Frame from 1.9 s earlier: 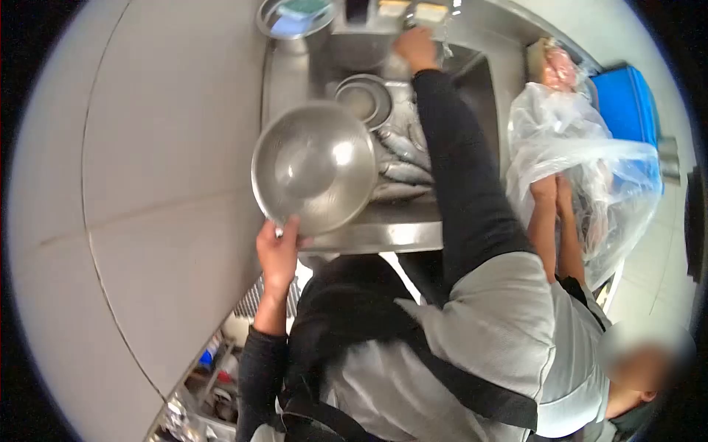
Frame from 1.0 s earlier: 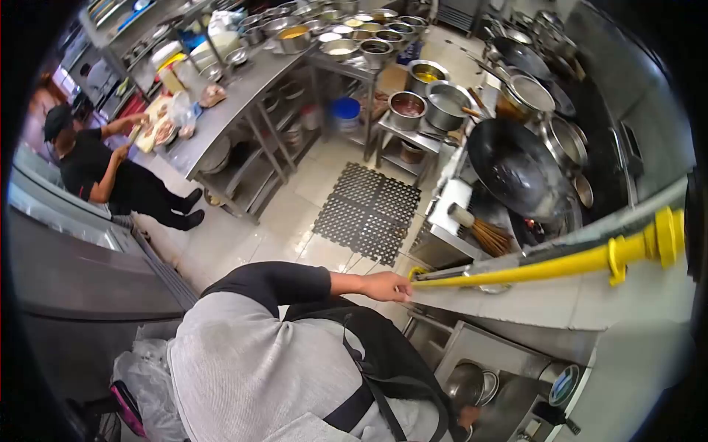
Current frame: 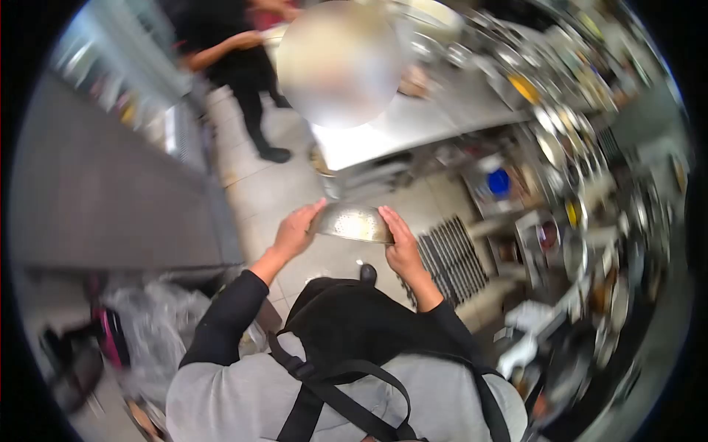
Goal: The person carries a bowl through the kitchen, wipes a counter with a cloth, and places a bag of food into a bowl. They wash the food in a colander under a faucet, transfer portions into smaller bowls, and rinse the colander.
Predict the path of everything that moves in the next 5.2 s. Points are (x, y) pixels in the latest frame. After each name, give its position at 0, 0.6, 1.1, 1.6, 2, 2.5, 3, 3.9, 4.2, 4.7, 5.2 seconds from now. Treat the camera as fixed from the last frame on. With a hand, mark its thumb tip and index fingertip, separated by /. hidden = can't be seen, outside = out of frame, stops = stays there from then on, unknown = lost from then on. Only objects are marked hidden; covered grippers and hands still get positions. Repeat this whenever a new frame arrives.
steel colander bowl: (352, 223) (206, 191) (183, 100) (160, 73) (171, 54) (189, 31) outside outside outside outside outside
left hand: (317, 225)/(323, 201) (206, 209)/(211, 210) (182, 113)/(188, 115) (156, 84)/(159, 86) (164, 64)/(168, 66) (183, 38)/(185, 41) outside/(220, 0) outside outside outside outside
right hand: (391, 242)/(381, 215) (288, 146)/(289, 143) (216, 72)/(219, 69) (190, 69)/(192, 69) (218, 59)/(218, 59) (237, 33)/(239, 35) (262, 15)/(262, 17) outside (355, 17)/(356, 19) (408, 24)/(406, 27) (489, 13)/(489, 14)

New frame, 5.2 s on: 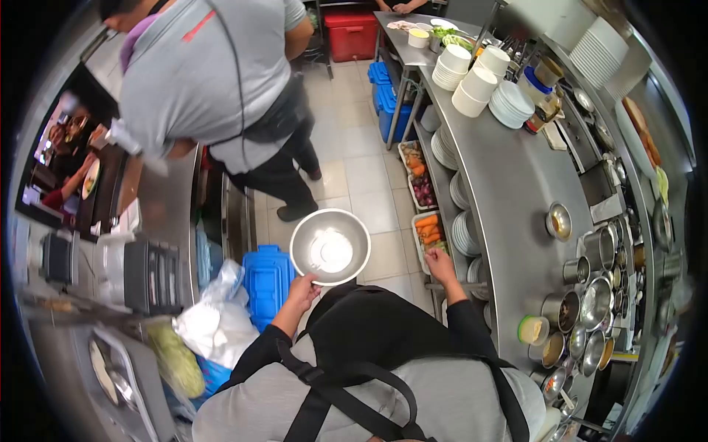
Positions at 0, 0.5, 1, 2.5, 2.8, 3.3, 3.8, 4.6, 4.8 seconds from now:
steel colander bowl: (330, 246) (358, 131) (340, 79) (325, 10) outside outside outside (413, 19) (403, 8)
left hand: (314, 276)/(316, 276) (347, 147)/(346, 150) (336, 91)/(334, 95) (320, 12)/(320, 14) outside outside outside outside outside
right hand: (427, 255)/(428, 257) (424, 161)/(426, 162) (370, 59)/(373, 59) (360, 2)/(360, 3) (385, 3)/(385, 4) outside outside (407, 22)/(409, 23) (398, 8)/(400, 9)

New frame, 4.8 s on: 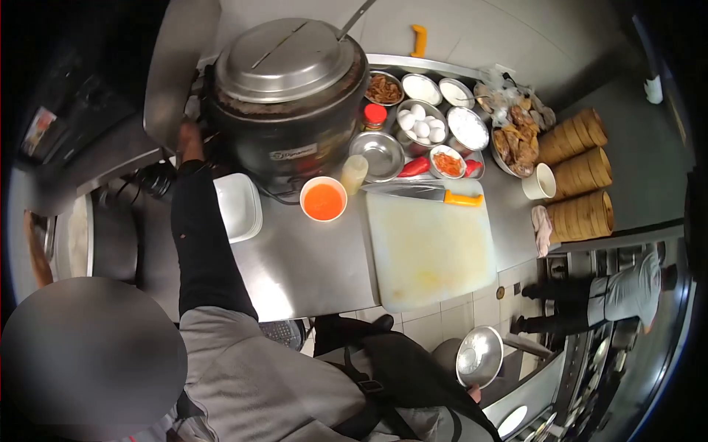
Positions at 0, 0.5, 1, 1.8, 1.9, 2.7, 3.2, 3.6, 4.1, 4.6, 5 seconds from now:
steel colander bowl: (479, 357) (473, 344) (483, 337) (528, 341) (541, 342) (570, 301) (589, 284) (576, 275) (579, 276) stops
left hand: (196, 116)/(192, 120) (186, 121)/(188, 121) (184, 140)/(192, 137) (522, 340)/(516, 337) (530, 337)/(525, 331) (563, 295)/(560, 291) (583, 282)/(581, 278) (572, 272)/(570, 270) (574, 273)/(572, 271) stops
right hand: (466, 383)/(469, 386) (459, 377)/(463, 377) (477, 363)/(474, 363) (521, 366)/(520, 364) (528, 365)/(527, 363) (562, 341)/(560, 341) (582, 336)/(581, 336) (582, 328)/(581, 330) stops

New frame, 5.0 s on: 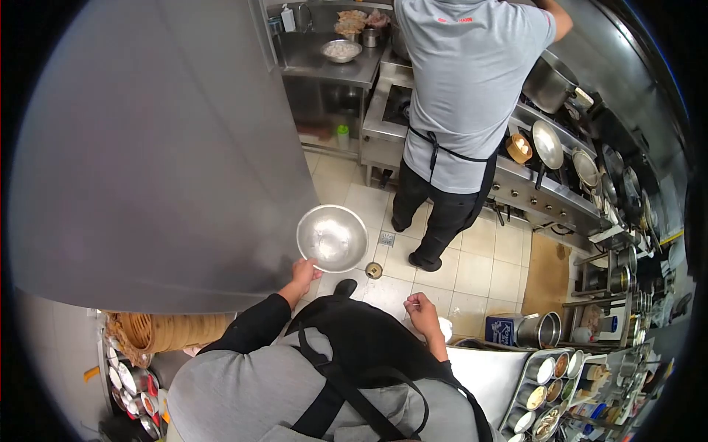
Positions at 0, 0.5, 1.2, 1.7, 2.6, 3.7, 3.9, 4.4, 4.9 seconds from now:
steel colander bowl: (332, 239) (348, 221) (340, 168) (335, 153) (301, 142) (255, 53) (260, 43) (274, 40) (305, 35)
chrome faucet handle: hidden hidden hidden hidden (308, 24) (308, 24) (308, 24) (307, 22) (323, 28)
left hand: (316, 261)/(317, 259) (328, 248)/(329, 247) (289, 218)/(294, 218) (299, 274)/(305, 277) (314, 228)/(317, 235) (262, 72)/(262, 85) (263, 50)/(259, 56) (266, 45)/(263, 49) (296, 26)/(295, 28)
right hand: (407, 303)/(412, 301) (371, 241)/(368, 244) (351, 184)/(347, 189) (342, 164)/(341, 167) (325, 147)/(324, 147) (272, 45)/(273, 51) (275, 31)/(278, 39) (296, 25)/(298, 26) (303, 16)/(304, 16)

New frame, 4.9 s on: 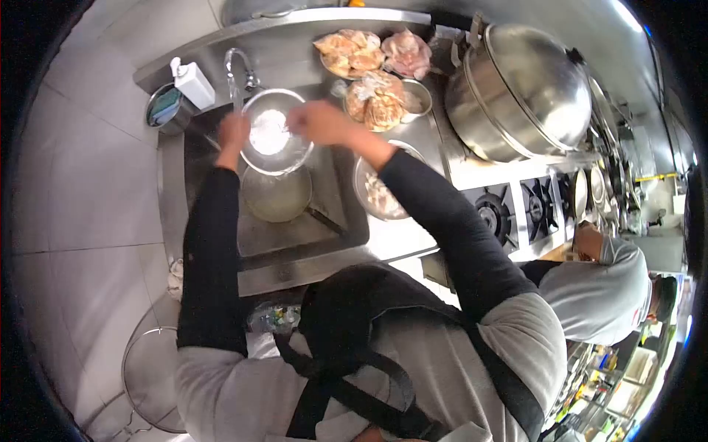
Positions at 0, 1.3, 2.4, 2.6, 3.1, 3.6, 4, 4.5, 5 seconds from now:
steel colander bowl: (275, 131) (328, 178) (271, 216) (271, 190) (298, 131) (296, 140) (304, 141) (299, 140) (298, 131)
shallow steel bowl: (383, 188) (372, 154) (320, 177) (322, 183) stops
pile of pale raw meat pieces: (382, 194) (335, 177) (273, 221) (275, 193) (298, 139) (296, 144) (304, 145) (306, 147) (287, 138)
left hand: (243, 116)/(240, 117) (327, 206)/(314, 196) (282, 255)/(280, 250) (286, 221)/(268, 218) (303, 156)/(291, 148) (293, 169)/(282, 162) (299, 167)/(291, 161) (296, 167)/(286, 159) (298, 161)/(286, 155)
right hand: (294, 129)/(292, 125) (376, 143)/(371, 121) (311, 154)/(319, 148) (292, 126)/(294, 129) (297, 138)/(276, 119) (298, 135)/(280, 125) (300, 139)/(287, 134) (294, 140)/(284, 130) (299, 152)/(278, 139)

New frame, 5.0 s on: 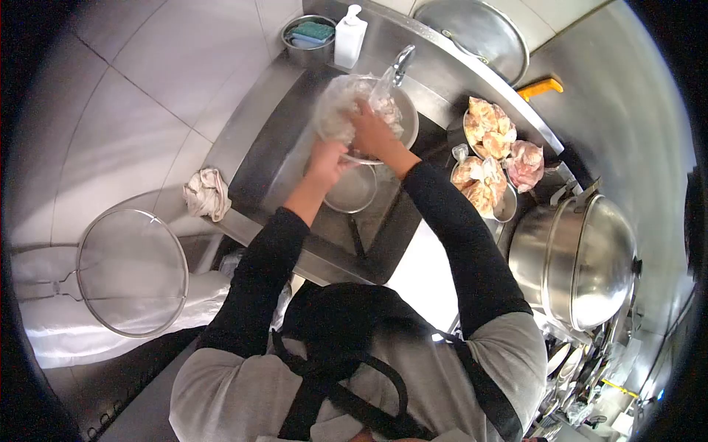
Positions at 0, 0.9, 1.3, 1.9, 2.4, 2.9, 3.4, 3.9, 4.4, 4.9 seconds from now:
pile of pale raw meat pieces: (352, 116) (355, 119) (359, 122) (354, 114) (358, 115) (363, 126) (361, 128) (363, 136) (364, 132) (373, 140)
right hand: (353, 139)/(343, 111) (363, 105)/(362, 101) (352, 110)/(346, 96) (353, 136)/(347, 109) (364, 138)/(356, 114) (360, 125)/(355, 100) (362, 111)/(360, 98) (363, 126)/(350, 115) (361, 109)/(362, 110) (344, 132)/(335, 114)

